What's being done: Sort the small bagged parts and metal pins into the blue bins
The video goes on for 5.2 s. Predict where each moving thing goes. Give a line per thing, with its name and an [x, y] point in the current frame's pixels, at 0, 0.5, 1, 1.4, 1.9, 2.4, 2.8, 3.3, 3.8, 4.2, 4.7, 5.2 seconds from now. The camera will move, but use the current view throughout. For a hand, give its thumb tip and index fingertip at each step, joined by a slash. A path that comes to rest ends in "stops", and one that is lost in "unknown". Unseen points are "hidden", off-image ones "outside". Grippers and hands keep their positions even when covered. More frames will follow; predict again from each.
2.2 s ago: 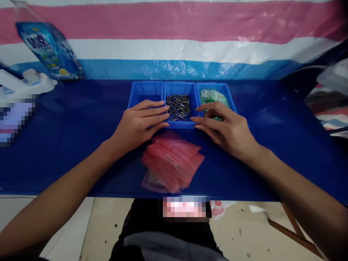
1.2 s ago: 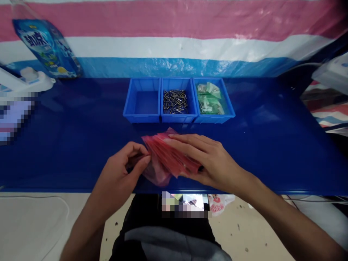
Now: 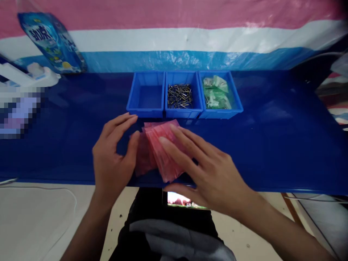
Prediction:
stack of pink plastic bags: [166, 149] [178, 146] [191, 142] [192, 143] [194, 142] [191, 139] [189, 138] [188, 140] [189, 138] [194, 139] [194, 136] [185, 136]
single pink plastic bag: [144, 154] [142, 145] [142, 145] [142, 145] [142, 145] [142, 145] [142, 145] [141, 140] [145, 137] [142, 141] [141, 136] [138, 129]
left hand: [137, 133]/[139, 118] [186, 171]/[181, 132] [196, 162]/[189, 135] [194, 164]/[193, 141] [190, 159]/[192, 138] [182, 161]/[183, 138] [180, 163]/[178, 135] [154, 142]/[158, 132] [170, 145]/[168, 131] [158, 140]/[157, 126] [157, 137]/[150, 119] [144, 155]/[153, 143]
right hand: [163, 186]/[160, 142] [184, 173]/[182, 141] [207, 164]/[208, 134] [207, 161]/[206, 136] [200, 167]/[198, 138] [201, 160]/[193, 138] [184, 165]/[182, 135] [185, 156]/[178, 141] [194, 151]/[187, 143] [179, 163]/[176, 142] [171, 155]/[163, 138] [211, 159]/[204, 138]

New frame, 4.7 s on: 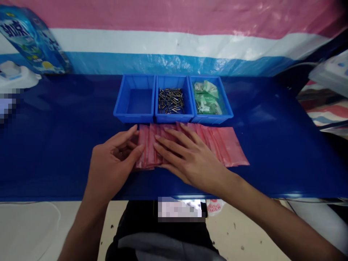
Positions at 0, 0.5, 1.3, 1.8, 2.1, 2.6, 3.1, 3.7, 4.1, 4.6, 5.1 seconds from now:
stack of pink plastic bags: [186, 144] [178, 145] [175, 143] [173, 140] [173, 141] [176, 140] [175, 141] [176, 140] [174, 140] [170, 140] [177, 142]
single pink plastic bag: [129, 145] [127, 136] [119, 140] [117, 141] [121, 134] [125, 151] stops
left hand: [147, 145]/[140, 126] [134, 164]/[143, 152] [158, 162]/[161, 147] [167, 159]/[160, 139] [152, 157]/[147, 138] [164, 156]/[166, 141] [148, 160]/[154, 144] [172, 158]/[177, 145] [146, 158]/[156, 140] [141, 157]/[150, 138] [160, 106]/[158, 99]
right hand: [162, 164]/[154, 146] [204, 167]/[196, 145] [188, 162]/[181, 145] [174, 157]/[176, 138] [177, 159]/[171, 143] [200, 160]/[191, 143] [202, 164]/[199, 138] [205, 160]/[202, 140] [203, 158]/[196, 140] [172, 159]/[165, 145] [165, 104]/[178, 101]

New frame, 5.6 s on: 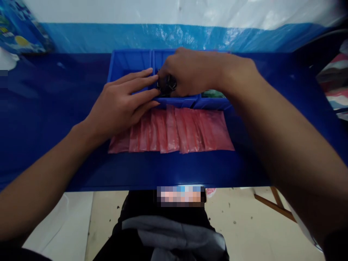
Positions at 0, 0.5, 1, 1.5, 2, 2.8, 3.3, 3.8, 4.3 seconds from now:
bunch of metal pins: [167, 84] [175, 78] [173, 74] [181, 66] [167, 113] [168, 121] stops
left hand: [157, 101]/[155, 95] [154, 100]/[156, 94] [153, 108]/[160, 93] [153, 107]/[160, 94] [151, 105]/[161, 97] [154, 105]/[163, 94] stops
right hand: [162, 85]/[180, 83] [166, 73]/[177, 76] [175, 79]/[169, 80] [186, 72]/[173, 70] [161, 104]/[167, 118] [176, 93]/[170, 95] [184, 81]/[173, 83] [177, 113]/[166, 115] [169, 91]/[164, 99]

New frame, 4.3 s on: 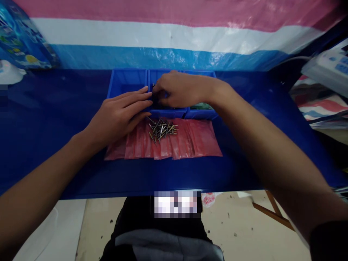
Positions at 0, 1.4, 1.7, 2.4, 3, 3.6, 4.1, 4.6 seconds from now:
right hand: [163, 103]/[159, 110] [161, 102]/[162, 111] [164, 91]/[154, 91] [165, 96]/[162, 100] [158, 103]/[160, 107] [162, 100]/[163, 106] [158, 105]/[162, 114] [157, 116]/[163, 112]

